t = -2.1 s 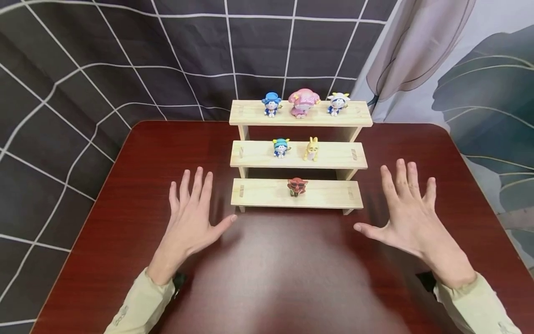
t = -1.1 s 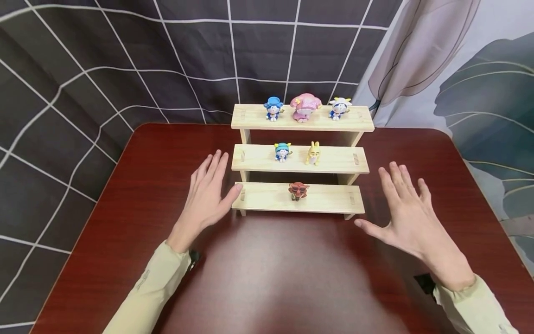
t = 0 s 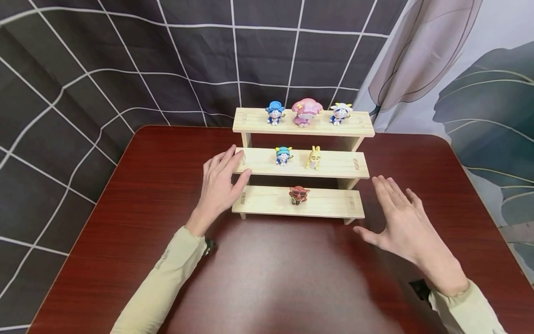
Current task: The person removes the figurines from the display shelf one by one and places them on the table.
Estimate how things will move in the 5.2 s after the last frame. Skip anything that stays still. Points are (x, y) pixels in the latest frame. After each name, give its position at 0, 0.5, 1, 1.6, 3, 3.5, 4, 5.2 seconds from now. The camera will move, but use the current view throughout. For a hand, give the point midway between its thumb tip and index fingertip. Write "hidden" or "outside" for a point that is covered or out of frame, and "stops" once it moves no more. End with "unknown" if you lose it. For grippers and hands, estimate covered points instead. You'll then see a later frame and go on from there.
right hand: (369, 204) (368, 201) (373, 192) (376, 162) (365, 114) (353, 109) (347, 107) (345, 113)

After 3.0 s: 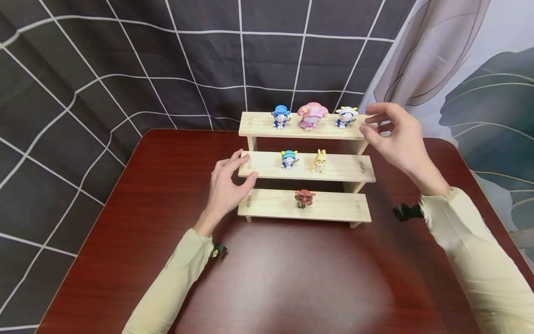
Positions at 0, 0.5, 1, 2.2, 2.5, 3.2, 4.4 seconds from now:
white and blue figurine with yellow horns: (346, 117) (346, 117) (346, 116) (346, 120) (346, 124) (344, 141) (316, 189)
right hand: (370, 118) (359, 112) (353, 111) (350, 116) (350, 121) (348, 138) (320, 189)

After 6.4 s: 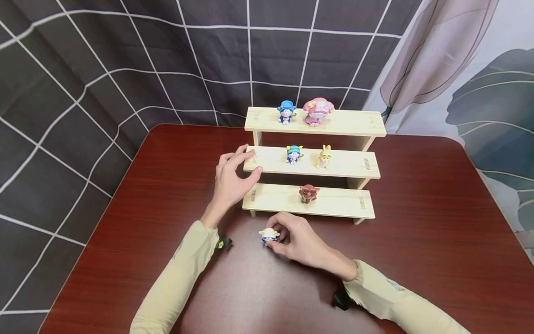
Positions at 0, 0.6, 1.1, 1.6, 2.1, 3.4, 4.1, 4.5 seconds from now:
white and blue figurine with yellow horns: (269, 237) (262, 242) (259, 243) stops
right hand: (271, 238) (264, 244) (261, 246) (260, 246) (262, 244) (312, 206) (334, 156) (340, 136)

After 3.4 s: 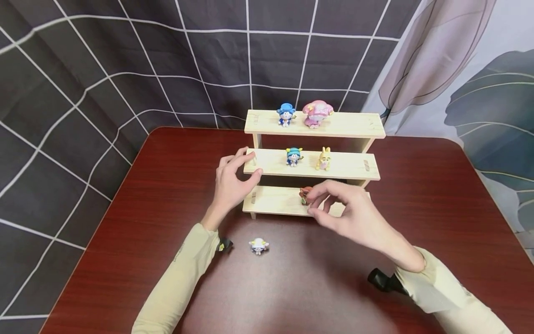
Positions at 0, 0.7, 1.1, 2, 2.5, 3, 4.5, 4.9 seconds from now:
right hand: (313, 208) (333, 158) (340, 138) (334, 115) (329, 111) (325, 109) stops

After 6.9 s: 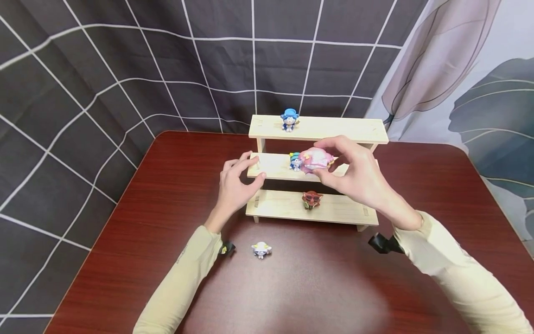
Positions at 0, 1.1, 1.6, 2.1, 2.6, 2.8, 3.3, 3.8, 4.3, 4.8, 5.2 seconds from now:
pink figurine: (316, 161) (309, 190) (304, 200) (296, 211) (291, 221) (290, 225) (291, 232) (290, 241) (288, 244) (287, 246) (285, 248)
right hand: (321, 160) (312, 191) (306, 201) (299, 211) (293, 223) (292, 227) (294, 235) (292, 243) (290, 246) (290, 249) (288, 251)

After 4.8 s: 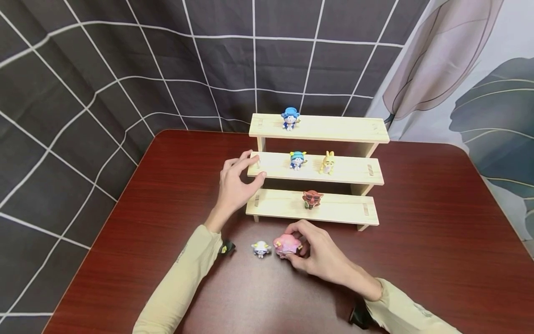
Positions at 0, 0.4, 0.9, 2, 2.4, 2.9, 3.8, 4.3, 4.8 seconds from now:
right hand: (290, 249) (289, 250) (287, 253) (286, 255) (287, 255) (288, 256) (297, 258) (304, 260) (314, 233)

